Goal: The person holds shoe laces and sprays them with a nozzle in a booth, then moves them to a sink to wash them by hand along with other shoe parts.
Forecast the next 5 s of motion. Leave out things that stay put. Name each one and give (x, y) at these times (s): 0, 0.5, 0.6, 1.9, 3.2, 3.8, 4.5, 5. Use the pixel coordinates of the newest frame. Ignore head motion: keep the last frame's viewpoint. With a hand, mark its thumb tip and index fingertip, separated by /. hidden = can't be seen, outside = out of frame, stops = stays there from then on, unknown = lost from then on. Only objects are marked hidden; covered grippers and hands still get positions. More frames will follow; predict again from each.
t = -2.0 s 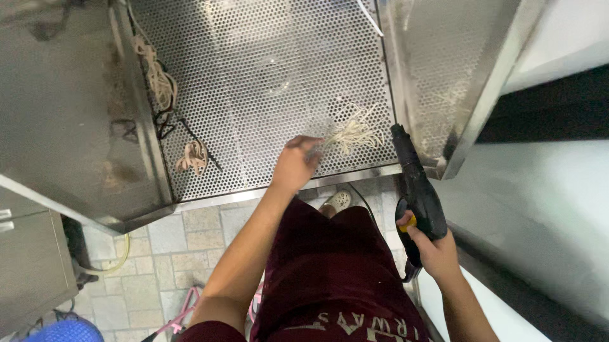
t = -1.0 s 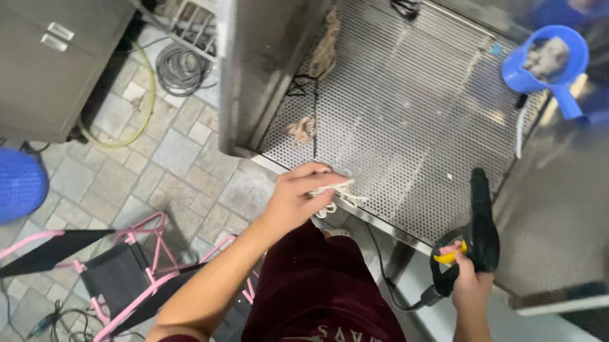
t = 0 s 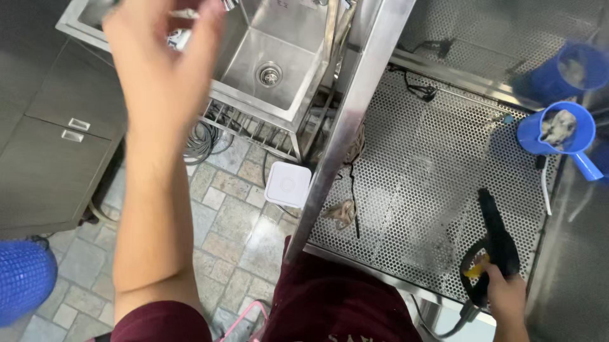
black spray gun with yellow trigger: (501, 249) (502, 247) (517, 250) (529, 267) stops
black shoelace: (351, 179) (351, 179) (351, 179) (365, 183) (422, 257) (384, 252) (97, 10) (154, 4)
black shoelace: (419, 90) (419, 90) (419, 90) (436, 94) (475, 270) (429, 279) (97, 10) (154, 4)
right hand: (486, 263)/(486, 261) (499, 262)/(505, 256) (511, 265)/(524, 261) (432, 117)/(435, 115) (499, 280)/(485, 280) (425, 334)/(412, 296) (368, 240)/(363, 221) (366, 185)/(372, 178)

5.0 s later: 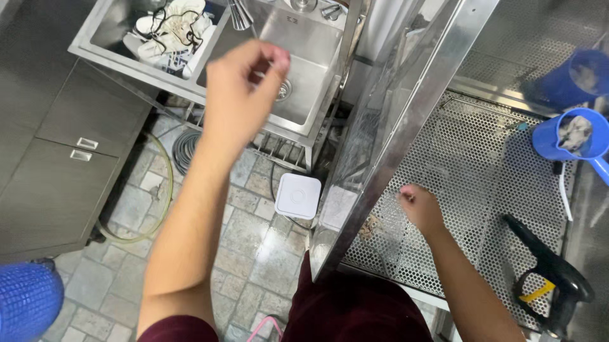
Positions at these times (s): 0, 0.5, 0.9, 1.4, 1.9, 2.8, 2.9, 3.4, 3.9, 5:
cream shoelace: (380, 150) (380, 150) (384, 147) (583, 259) (534, 222) (461, 127) (462, 127) (476, 148) (522, 118) (485, 182)
tan shoelace: (378, 157) (378, 157) (378, 157) (396, 170) (404, 200) (427, 201) (427, 201) (427, 201) hidden (380, 209)
left hand: (279, 64)/(279, 61) (397, 234)/(400, 226) (425, 235)/(427, 222) (435, 203)/(430, 199) (416, 189)/(411, 187) (429, 192)/(420, 192) (429, 192)/(420, 192) (457, 185)/(444, 184) (447, 203)/(427, 201) (365, 208)/(365, 201)
right hand: (398, 198)/(403, 191) (390, 171)/(397, 170) (388, 179)/(392, 176) outside unknown

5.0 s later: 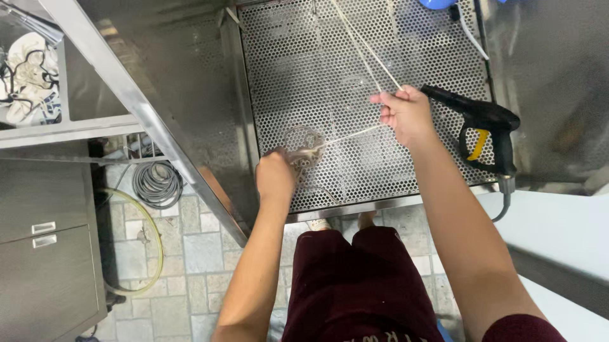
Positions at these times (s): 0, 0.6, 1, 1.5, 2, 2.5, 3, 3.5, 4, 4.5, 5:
cream shoelace: (373, 76) (398, 60) (427, 63) (346, 24) (356, 102) (374, 139) (377, 146) (383, 148) (373, 149) (403, 110) (373, 134)
tan shoelace: (304, 152) (294, 143) (277, 143) (266, 145) stops
left hand: (292, 158)/(290, 152) (315, 155)/(311, 153) (302, 153)/(303, 141) (288, 204)/(296, 208) (346, 244)/(356, 257) (387, 220)/(402, 218) (403, 220)/(415, 215) (398, 232)/(400, 223) (404, 244)/(405, 243) (382, 204)/(387, 205) (368, 258)/(372, 263)
right hand: (381, 95)/(397, 100) (425, 87)/(444, 89) (450, 84)/(462, 88) (398, 186)/(385, 192) (402, 235)/(388, 241) (409, 244)/(401, 235) (407, 238)/(407, 232) (413, 232)/(412, 232) (386, 182)/(376, 185) (409, 40)/(404, 42) (405, 128)/(412, 118)

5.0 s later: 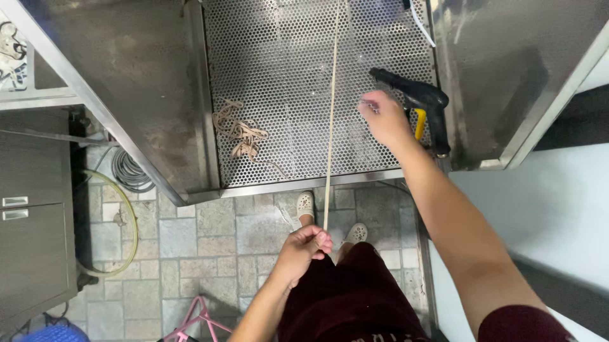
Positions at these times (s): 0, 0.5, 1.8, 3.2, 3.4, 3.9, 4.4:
black spray gun with yellow trigger: (424, 98) (434, 130) outside (407, 252) (409, 229) (400, 164) (404, 74)
cream shoelace: (332, 109) (333, 123) (331, 141) (330, 126) (330, 124) (327, 120) (325, 120)
right hand: (366, 104)/(374, 95) (433, 150)/(423, 149) outside (416, 263)/(403, 271) (418, 240)/(405, 248) (413, 178)/(404, 193) (421, 83)/(413, 113)

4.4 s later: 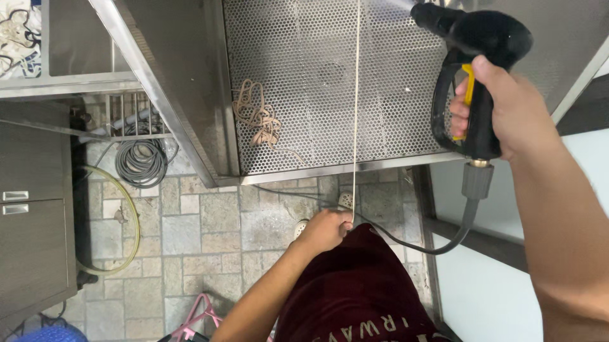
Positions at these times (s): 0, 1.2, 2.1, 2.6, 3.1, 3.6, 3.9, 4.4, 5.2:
black spray gun with yellow trigger: (481, 43) (444, 31) (438, 109) (431, 211) (403, 271) (423, 202) (435, 124) (428, 5) (447, 49)
cream shoelace: (356, 109) (359, 111) (356, 115) (346, 116) (346, 123) (341, 123) (342, 119) (345, 106) (381, 90)
left hand: (349, 225)/(347, 227) (351, 231)/(351, 232) (351, 227)/(349, 227) (342, 222)/(341, 224) (344, 225)/(341, 227) (337, 224)/(335, 227) (334, 227)/(332, 229) (335, 230)/(338, 231) (389, 226)/(387, 223)
right hand: (479, 60)/(464, 93) outside/(434, 27) (430, 122)/(432, 145) (425, 234)/(426, 256) (395, 294)/(411, 335) (412, 226)/(412, 243) (422, 147)/(421, 166) (421, 14)/(416, 47) (419, 82)/(424, 81)

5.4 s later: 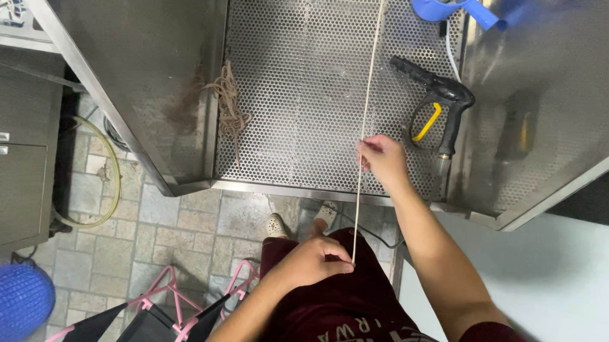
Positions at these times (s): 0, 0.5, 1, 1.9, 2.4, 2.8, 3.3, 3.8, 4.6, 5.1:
cream shoelace: (365, 123) (352, 110) (335, 194) (279, 231) (234, 210) (171, 248) outside outside hidden hidden
pinkish beige flat shoelace: (233, 122) (233, 122) (233, 122) (233, 122) (233, 122) hidden hidden hidden (314, 105) (363, 55)
left hand: (351, 271)/(348, 267) (320, 211)/(311, 188) (331, 190)/(340, 180) (280, 202)/(302, 194) (243, 211)/(282, 193) (194, 246)/(203, 245) outside (85, 131)/(91, 126) (299, 121)/(305, 104) (299, 128)/(294, 128)
right hand: (361, 143)/(361, 144) (348, 196)/(351, 197) (484, 262)/(461, 268) (315, 226)/(305, 231) (239, 280)/(241, 265) (230, 247)/(221, 234) (258, 209)/(262, 200) (264, 128)/(267, 115) (325, 62)/(311, 57) outside

